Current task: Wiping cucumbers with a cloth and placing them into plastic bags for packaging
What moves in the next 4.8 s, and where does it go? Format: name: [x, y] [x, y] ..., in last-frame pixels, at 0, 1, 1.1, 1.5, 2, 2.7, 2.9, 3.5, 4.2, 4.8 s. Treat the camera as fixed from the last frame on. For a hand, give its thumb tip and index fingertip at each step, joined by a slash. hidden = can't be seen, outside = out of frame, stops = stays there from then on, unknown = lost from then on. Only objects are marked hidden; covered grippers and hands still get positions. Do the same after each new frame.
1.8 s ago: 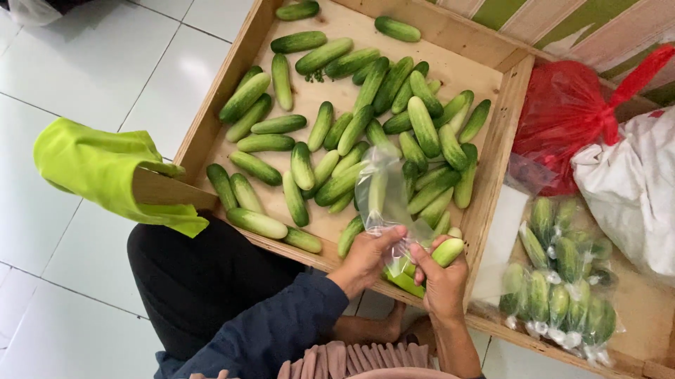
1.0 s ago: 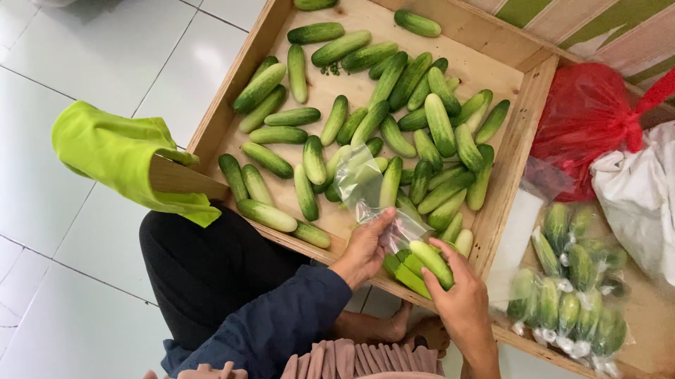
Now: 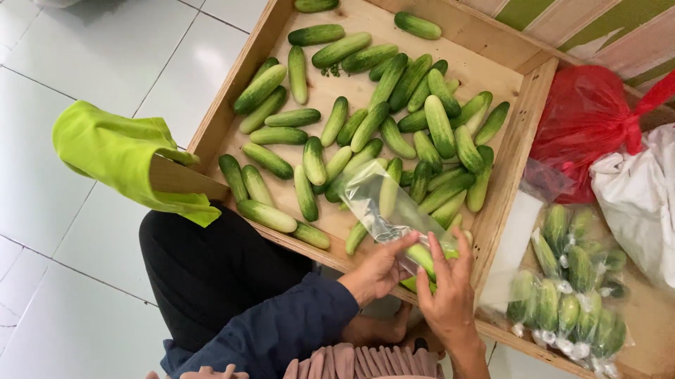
small pale-tipped cucumber: [424, 260] [429, 255] [427, 259] [419, 258] [415, 249] [422, 247] [428, 247] [415, 262] [418, 251] [410, 253]
clear plastic bag: [388, 211] [390, 217] [391, 220] [392, 219] [396, 223] [423, 230] [418, 235] [402, 235] [403, 230] [402, 236]
left hand: [418, 234]/[418, 241] [421, 253]/[428, 260] [406, 233]/[415, 241] [407, 233]/[411, 236] [427, 252]/[438, 258] [417, 257]/[416, 263] [423, 263]/[431, 262] [405, 238]/[408, 234] [415, 276]/[406, 239] [421, 256]/[425, 250]
right hand: [423, 268]/[430, 235] [440, 270]/[434, 243] [432, 271]/[432, 249] [421, 271]/[423, 247] [424, 269]/[429, 238] [421, 265]/[433, 240] [429, 262]/[441, 240] [413, 270]/[417, 260] [429, 270]/[428, 252] [426, 271]/[428, 247]

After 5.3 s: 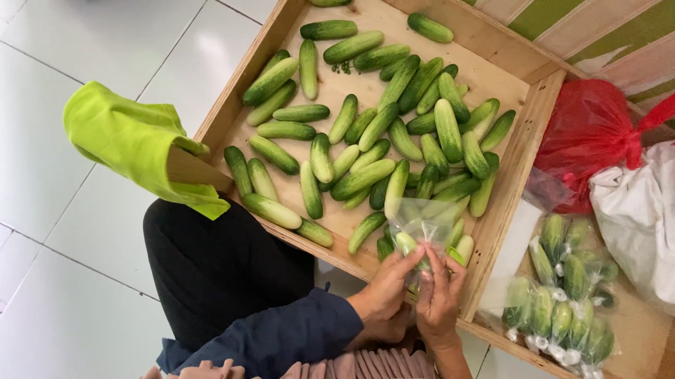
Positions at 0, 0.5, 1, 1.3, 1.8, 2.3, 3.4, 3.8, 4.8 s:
small pale-tipped cucumber: [411, 251] [438, 249] [424, 255] [423, 252] [419, 243] [376, 204] [386, 234] [354, 203] [360, 205]
clear plastic bag: [422, 235] [431, 238] [425, 241] [424, 241] [420, 237] [397, 219] [388, 236] [378, 227] [397, 232]
left hand: [423, 248]/[432, 253] [431, 276]/[439, 279] [418, 227]/[433, 217] [421, 239]/[431, 231] [422, 245]/[426, 246] [371, 198]/[378, 200] [394, 218]/[402, 226] [338, 179]/[347, 183] [351, 184]/[370, 180]
right hand: [426, 277]/[431, 250] [445, 271]/[451, 249] [432, 276]/[432, 253] [435, 275]/[437, 251] [438, 270]/[438, 248] [458, 279]/[458, 269] [385, 262]/[398, 229] [434, 268]/[430, 251] [459, 266]/[454, 252]

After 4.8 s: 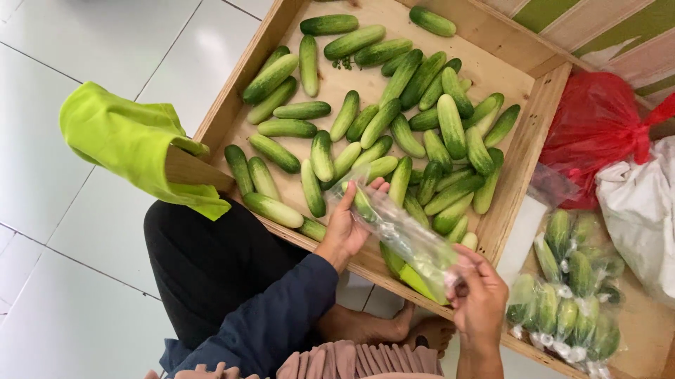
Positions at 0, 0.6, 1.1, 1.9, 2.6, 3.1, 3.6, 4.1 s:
small pale-tipped cucumber: [362, 203] [364, 204] [380, 210] [442, 243] [422, 263] [414, 269] [407, 272] [402, 272]
clear plastic bag: [399, 230] [402, 228] [439, 234] [510, 258] [457, 248] [448, 244] [448, 255] [442, 259]
left hand: [353, 182]/[371, 177] [359, 184]/[376, 183] [373, 192]/[394, 193] [430, 257]/[424, 197] [434, 290]/[436, 254] [428, 287]/[429, 269] [420, 281]/[415, 274] [419, 299]/[408, 270]
right hand: [462, 264]/[457, 249] [468, 266]/[468, 259] [419, 268]/[429, 250] [486, 248]/[483, 247] [503, 241]/[515, 230] [425, 258]/[419, 253] [551, 247]/[556, 240] [479, 261]/[483, 261]

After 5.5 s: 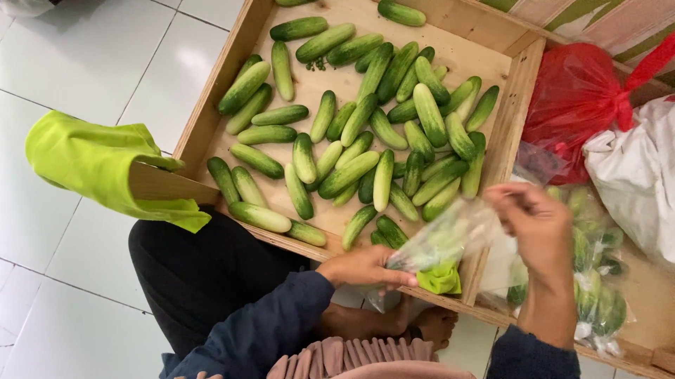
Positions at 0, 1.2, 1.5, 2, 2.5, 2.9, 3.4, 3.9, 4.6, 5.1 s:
small pale-tipped cucumber: [386, 276] [390, 283] [391, 285] [392, 281] [386, 283] [390, 278] [394, 282] [398, 259] [386, 277] hidden
clear plastic bag: [435, 242] [423, 224] [427, 241] [429, 238] [426, 249] [424, 233] [425, 250] [407, 214] [423, 247] [409, 244]
left hand: [413, 285]/[397, 285] [410, 259]/[404, 271] [414, 254]/[406, 278] [409, 252]/[407, 266] [427, 268]/[425, 277] [414, 266]/[421, 258] [421, 251]/[421, 268] [403, 218]/[406, 229] [416, 262]/[411, 277] [411, 250]/[399, 258]
right hand: [490, 195]/[490, 192] [396, 248]/[404, 225] [438, 214]/[432, 214] [401, 245]/[396, 228] [489, 201]/[472, 216] [402, 234]/[393, 241] [471, 202]/[459, 223] [437, 222]/[427, 207] [454, 211]/[440, 225] [437, 246]/[419, 223]

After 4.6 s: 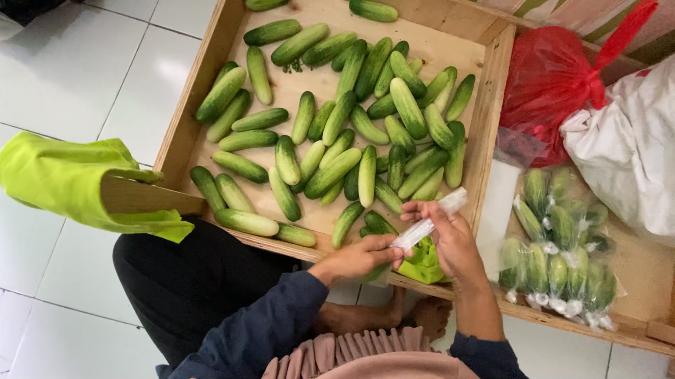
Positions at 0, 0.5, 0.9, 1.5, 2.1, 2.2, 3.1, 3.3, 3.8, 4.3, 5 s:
small pale-tipped cucumber: [374, 271] hidden hidden hidden [423, 252] [423, 252] hidden hidden hidden hidden [430, 264]
clear plastic bag: [409, 238] [395, 236] [415, 240] [445, 245] [427, 243] [428, 244] [431, 236] [427, 236] [423, 240] [435, 241] [432, 261]
left hand: [402, 253]/[399, 268] [399, 242]/[388, 251] [397, 257]/[389, 257] [448, 247]/[466, 220] [438, 233]/[438, 231] [436, 236]/[433, 231] [437, 240]/[431, 235] [431, 234]/[426, 232] [425, 229]/[425, 227] [437, 243]/[443, 237] [448, 245]/[451, 232]
right hand: [437, 200]/[425, 215] [420, 235]/[400, 214] [402, 262]/[394, 238] [454, 230]/[447, 229] [444, 236]/[436, 236] [437, 241]/[435, 237] [435, 239]/[434, 229] [436, 237]/[441, 228] [443, 243]/[467, 212] [441, 242]/[447, 225] [452, 241]/[452, 234]

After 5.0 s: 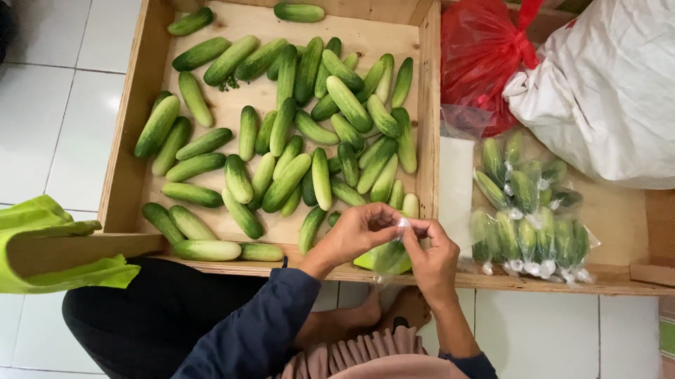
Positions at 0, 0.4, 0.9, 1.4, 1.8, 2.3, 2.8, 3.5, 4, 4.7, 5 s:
small pale-tipped cucumber: [390, 256] [386, 256] [380, 251] [390, 251] [428, 241] [505, 219] [532, 215] hidden hidden hidden hidden
clear plastic bag: [391, 253] [387, 252] [385, 245] [397, 243] [433, 240] [510, 223] [532, 219] hidden hidden hidden hidden
small lime green cloth: [380, 257] [380, 257] [380, 257] [380, 257] [380, 257] [380, 257] [380, 257] [380, 257] [379, 245] [383, 200] [358, 196]
left hand: [403, 234]/[404, 220] [400, 231]/[400, 220] [398, 222]/[400, 213] [401, 226]/[415, 216] [431, 260]/[444, 234] [497, 220]/[498, 204] [532, 197]/[538, 182] [484, 205]/[498, 199] [329, 198]/[333, 190] [264, 210]/[266, 199] [227, 212]/[229, 201]
right hand: [408, 229]/[407, 221] [404, 229]/[402, 218] [401, 227]/[396, 212] [406, 229]/[415, 228] [464, 226]/[468, 229] [549, 248]/[558, 250] [535, 243]/[533, 242] [512, 224]/[512, 215] [386, 256]/[391, 225] [404, 191]/[409, 185] [377, 175]/[381, 173]

